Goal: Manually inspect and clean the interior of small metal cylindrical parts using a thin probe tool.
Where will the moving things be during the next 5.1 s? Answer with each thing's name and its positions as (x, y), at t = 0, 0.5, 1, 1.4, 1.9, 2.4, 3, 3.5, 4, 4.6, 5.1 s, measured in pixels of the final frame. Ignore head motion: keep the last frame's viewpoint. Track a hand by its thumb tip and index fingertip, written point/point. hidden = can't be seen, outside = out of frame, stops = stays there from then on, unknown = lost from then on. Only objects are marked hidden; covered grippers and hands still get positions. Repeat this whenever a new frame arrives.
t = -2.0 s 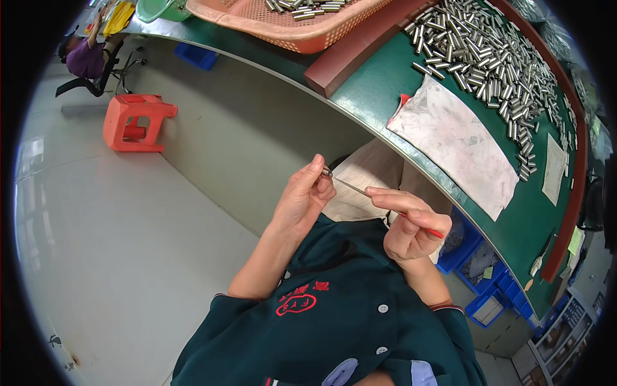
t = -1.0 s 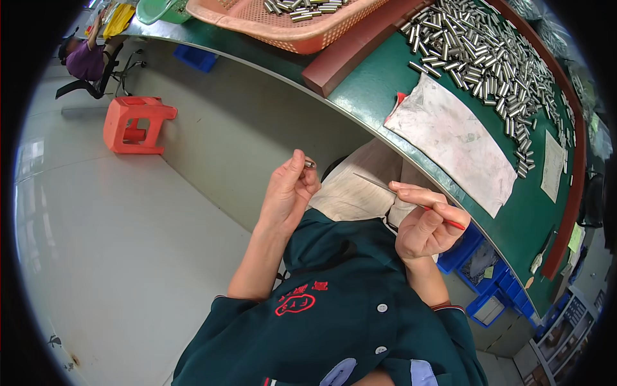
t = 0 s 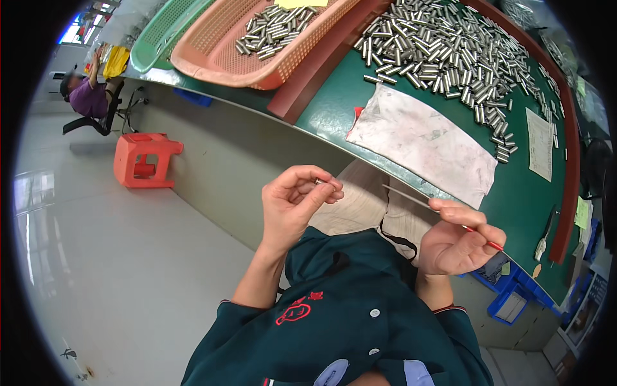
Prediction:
thin needle file with red handle: (443, 213) (491, 200) (493, 202) (491, 203) (493, 205) (493, 204) (358, 216) (352, 213) (332, 213) (314, 210) (325, 213)
small metal cylinder: (326, 184) (352, 159) hidden hidden hidden hidden hidden hidden hidden hidden hidden
small metal cylinder: (387, 78) (387, 78) (387, 78) (385, 73) (382, 65) (374, 97) (311, 172) (316, 177) (309, 179) (294, 169) (298, 174)
left hand: (326, 187)/(325, 176) (358, 168)/(349, 153) (281, 26)/(276, 21) (389, 80)/(390, 74) (373, 55)/(375, 52) (365, 100)/(363, 93) (301, 177)/(303, 172) (306, 182)/(307, 176) (304, 187)/(303, 180) (290, 174)/(287, 170) (293, 184)/(290, 177)
right hand: (482, 241)/(484, 222) (521, 221)/(523, 209) (513, 213)/(515, 208) (510, 215)/(512, 210) (512, 222)/(514, 211) (514, 222)/(516, 210) (355, 235)/(365, 237) (352, 225)/(356, 224) (325, 231)/(330, 219) (319, 239)/(312, 229) (324, 243)/(329, 226)

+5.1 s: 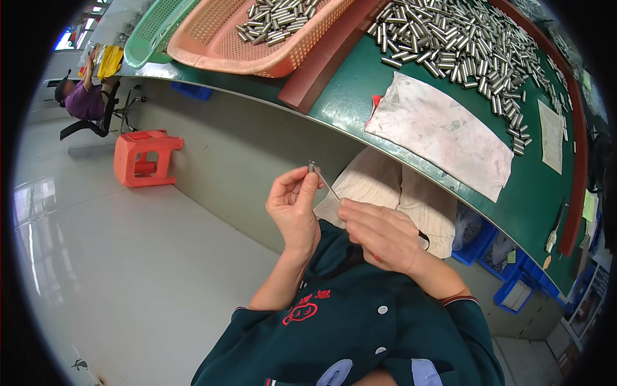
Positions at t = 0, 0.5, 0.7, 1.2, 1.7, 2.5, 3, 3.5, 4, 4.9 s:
thin needle file with red handle: (345, 208) (357, 214) (357, 214) (366, 215) (360, 218) (364, 208) (363, 206) (356, 210) (341, 208) (349, 226)
small metal cylinder: (311, 167) (311, 174) (312, 174) (325, 182) (299, 175) (313, 179) (309, 177) (315, 179) (305, 177) (312, 182)
left hand: (307, 177)/(303, 170) (297, 175)/(307, 169) (299, 175)/(310, 170) (312, 187)/(319, 180) (293, 181)/(292, 172) (310, 187)/(305, 177) (297, 180)/(306, 177) (303, 181)/(310, 179) (297, 179)/(303, 177) (297, 181)/(303, 178)
right hand: (344, 239)/(351, 223) (368, 229)/(366, 227) (367, 229)/(366, 229) (356, 239)/(375, 222) (368, 230)/(374, 228) (383, 221)/(384, 214) (378, 218)/(380, 214) (357, 223)/(363, 218) (352, 223)/(346, 221) (346, 248)/(346, 239)

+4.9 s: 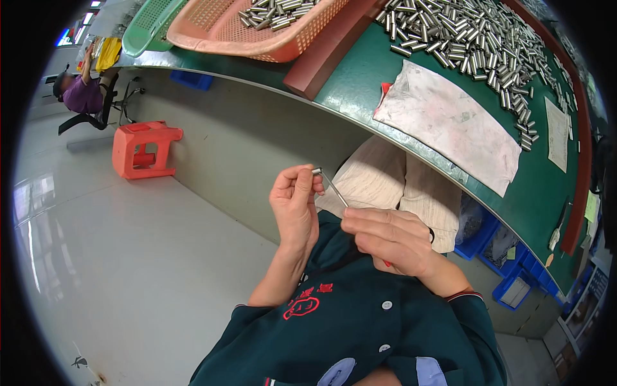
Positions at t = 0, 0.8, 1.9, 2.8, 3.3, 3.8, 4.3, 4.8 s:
thin needle file with red handle: (355, 217) (375, 184) (369, 192) (362, 193) (371, 196) (370, 195) (400, 199) (421, 202)
small metal cylinder: (315, 172) (316, 173) (314, 174) (314, 174) (311, 175) (318, 174) (328, 174) (322, 168)
left hand: (299, 171)/(305, 167) (299, 169)/(311, 172) (297, 169)/(308, 173) (297, 162)/(313, 178) (296, 166)/(309, 179) (305, 166)/(316, 176) (325, 179)/(323, 170) (309, 163)/(320, 156)
right hand: (351, 240)/(352, 231) (398, 191)/(394, 183) (393, 205)/(391, 195) (381, 208)/(379, 198) (376, 219)/(381, 220) (371, 209)/(378, 203) (427, 226)/(427, 208) (450, 230)/(451, 214)

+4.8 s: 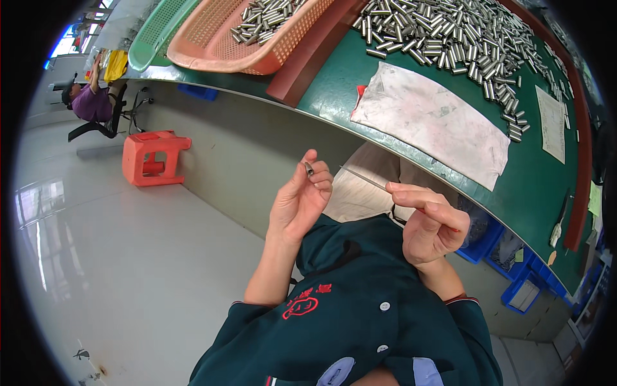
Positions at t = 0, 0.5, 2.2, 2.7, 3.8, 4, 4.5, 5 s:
thin needle file with red handle: (395, 195) (399, 196) (462, 192) (495, 184) (491, 183) (490, 190) (357, 203) (344, 207)
small metal cylinder: (308, 169) (312, 169) (328, 177) (251, 87) hidden hidden hidden hidden
small metal cylinder: hidden hidden hidden hidden hidden (405, 135) (313, 172) (317, 177)
left hand: (296, 164)/(307, 158) (301, 164)/(313, 161) (321, 178)/(324, 153) (245, 92)/(236, 59) (478, 98)/(490, 96) (401, 141)/(407, 128) (308, 179)/(314, 169) (316, 185)/(312, 178)
right hand: (428, 222)/(427, 205) (429, 219)/(427, 203) (493, 227)/(497, 205) (513, 200)/(516, 193) (498, 191)/(501, 186) (502, 219)/(508, 211) (359, 220)/(361, 213) (338, 225)/(344, 211)

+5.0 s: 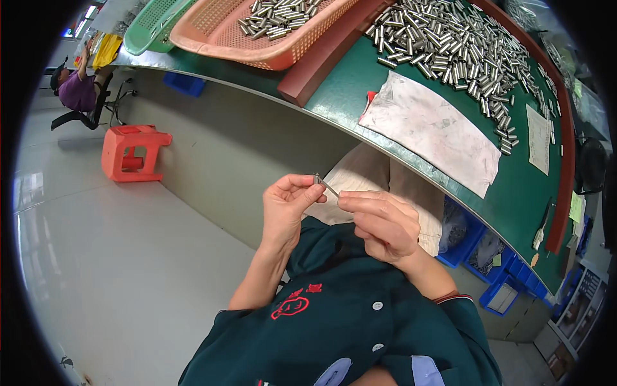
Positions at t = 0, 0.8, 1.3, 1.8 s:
small metal cylinder: (316, 179) (300, 176) (293, 172) (301, 178)
left hand: (315, 188)/(311, 181) (300, 182)/(293, 176) (290, 177)/(291, 168) (293, 179)/(305, 174)
right hand: (343, 228)/(352, 215) (353, 224)/(354, 217) (367, 224)/(369, 214) (364, 218)/(364, 210)

